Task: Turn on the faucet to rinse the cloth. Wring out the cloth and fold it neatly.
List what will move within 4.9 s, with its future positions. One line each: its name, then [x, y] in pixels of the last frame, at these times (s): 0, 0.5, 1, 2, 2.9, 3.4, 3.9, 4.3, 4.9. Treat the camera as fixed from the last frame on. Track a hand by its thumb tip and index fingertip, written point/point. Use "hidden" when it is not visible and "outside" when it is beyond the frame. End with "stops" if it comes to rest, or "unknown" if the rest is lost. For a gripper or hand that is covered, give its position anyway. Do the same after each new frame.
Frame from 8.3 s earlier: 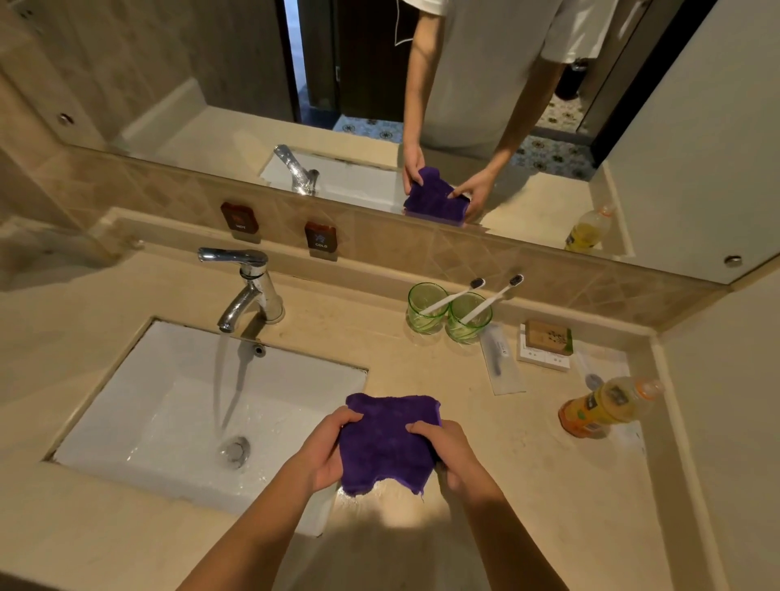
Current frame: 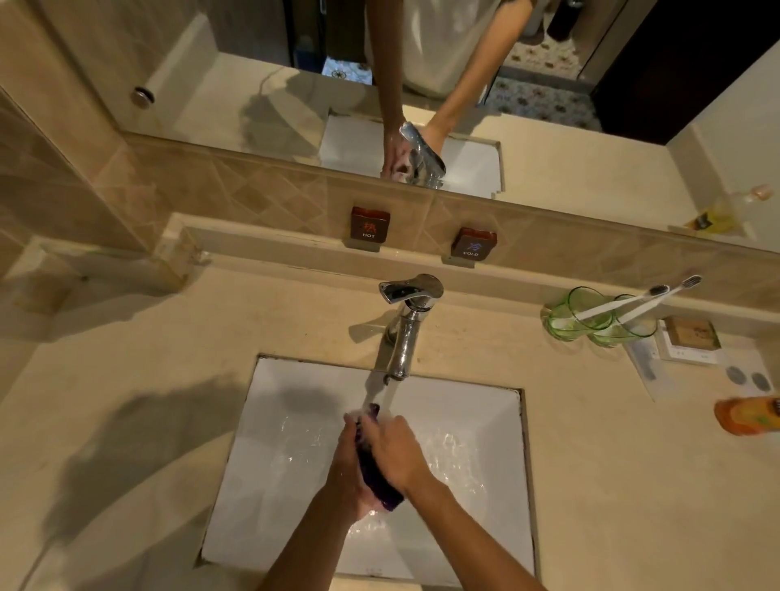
purple cloth: [374, 469] [356, 444] [392, 452] [391, 453] [415, 457] [498, 527] [503, 551] [521, 564] [420, 575]
right hand: [360, 409]/[360, 434] [362, 405]/[363, 435] [434, 386]/[433, 370] [440, 412]/[435, 407] [462, 435]/[470, 457] [500, 478]/[503, 477] [537, 488]/[540, 492] [526, 508]/[553, 512] [490, 454]/[524, 476]

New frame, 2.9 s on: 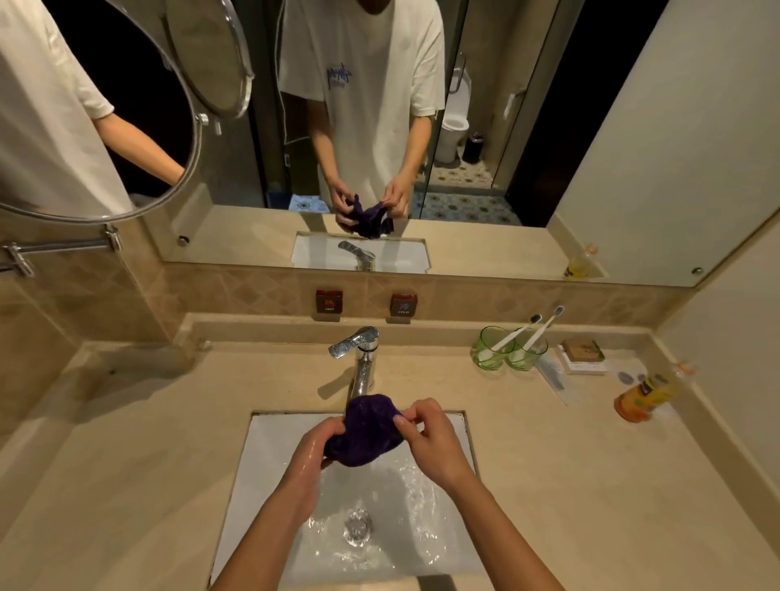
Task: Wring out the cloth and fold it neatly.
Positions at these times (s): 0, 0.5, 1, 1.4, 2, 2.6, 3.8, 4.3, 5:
purple cloth: [366, 430] [409, 441] [411, 451] [418, 450] [357, 448] [362, 428] [352, 423] [361, 370] [362, 362]
left hand: [347, 429]/[358, 437] [394, 427]/[407, 399] [412, 405]/[419, 395] [392, 404]/[395, 401] [349, 386]/[354, 373] [384, 375]/[365, 349] [290, 343]/[272, 325] [215, 290]/[246, 291] [273, 261]/[193, 267]
right hand: [397, 417]/[403, 428] [404, 409]/[404, 405] [428, 415]/[432, 420] [420, 423]/[436, 424] [384, 379]/[403, 389] [369, 333]/[359, 356] [431, 356]/[442, 353] [484, 297]/[479, 321] [495, 242]/[487, 274]

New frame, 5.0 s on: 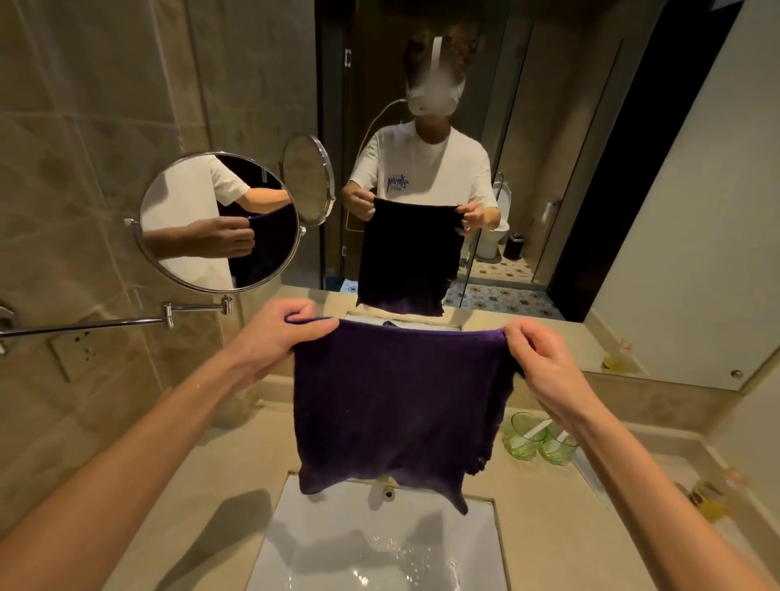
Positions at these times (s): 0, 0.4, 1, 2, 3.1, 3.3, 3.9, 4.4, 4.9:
purple cloth: [396, 408] [405, 402] [409, 409] [405, 402] [420, 337] [427, 355] [403, 361] [408, 371] [409, 401]
left hand: [342, 326]/[291, 326] [355, 308]/[379, 304] [417, 298]/[400, 303] [397, 299]/[393, 264] [364, 434]/[379, 415] [334, 392]/[345, 373] [413, 320]/[437, 289] [403, 353]/[411, 336] [421, 454]/[425, 421]
right hand: [505, 325]/[498, 349] [475, 298]/[464, 315] [440, 308]/[458, 313] [400, 279]/[391, 276] [460, 185]/[456, 214] [485, 232]/[484, 262] [409, 279]/[417, 287] [400, 305]/[401, 300] [427, 331]/[426, 342]

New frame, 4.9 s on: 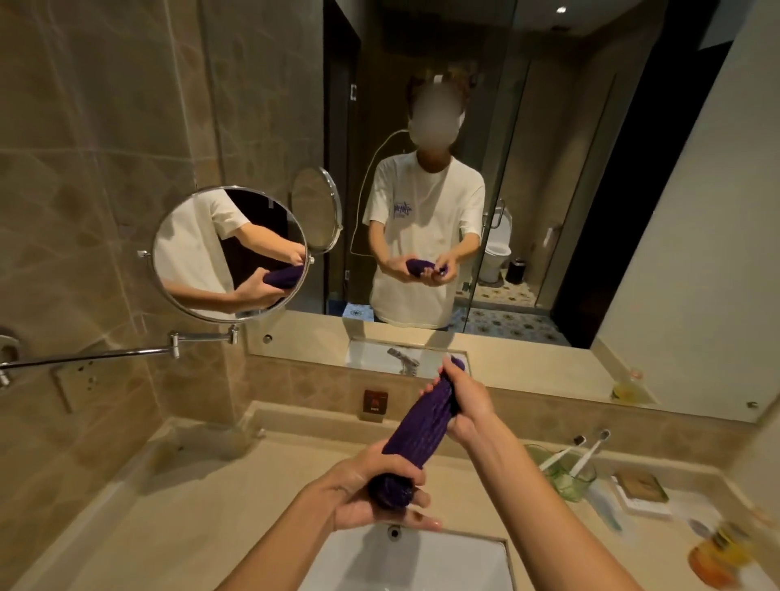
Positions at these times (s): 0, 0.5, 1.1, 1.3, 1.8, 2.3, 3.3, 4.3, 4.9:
purple cloth: [418, 435] [387, 433] [403, 411] [407, 404] [394, 438] [392, 482] [390, 475] [397, 459] [390, 481]
left hand: [432, 494]/[434, 457] [386, 383]/[425, 403] [416, 454]/[437, 413] [417, 436]/[446, 420] [403, 480]/[404, 467] [398, 506]/[402, 474] [391, 510]/[412, 503] [404, 495]/[399, 474] [397, 517]/[387, 471]
right hand: [435, 360]/[434, 372] [369, 450]/[376, 382] [442, 491]/[396, 408] [412, 427]/[403, 379] [399, 458]/[403, 435] [399, 474]/[395, 451] [385, 417]/[364, 394] [404, 451]/[399, 429] [412, 510]/[407, 498]

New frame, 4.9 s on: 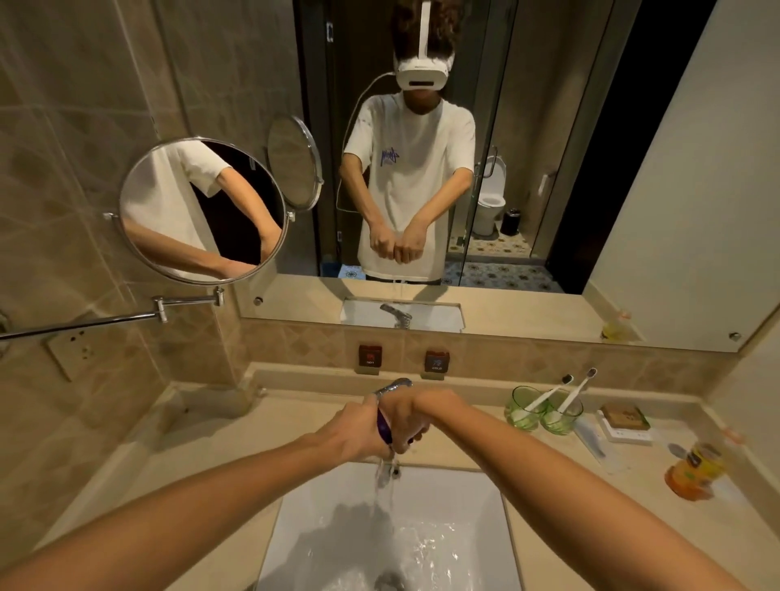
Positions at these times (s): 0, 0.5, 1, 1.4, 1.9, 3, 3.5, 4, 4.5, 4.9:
purple cloth: [384, 425] [359, 365] [376, 352] [366, 376] [370, 378] [400, 367] [385, 376] [388, 374] [388, 360] [380, 375]
left hand: [391, 456]/[381, 417] [382, 405]/[374, 402] [387, 397]/[370, 388] [375, 402]/[369, 401] [385, 420]/[375, 396] [419, 333]/[408, 332] [390, 352]/[387, 344] [387, 391]/[383, 358] [377, 333]/[392, 317] [371, 324]/[387, 310]
right hand: [406, 449]/[400, 439] [397, 373]/[350, 340] [378, 340]/[377, 321] [377, 357]/[373, 350] [385, 376]/[377, 352] [386, 389]/[385, 376] [365, 402]/[372, 389] [395, 363]/[402, 349] [405, 334]/[412, 336] [407, 309]/[413, 315]

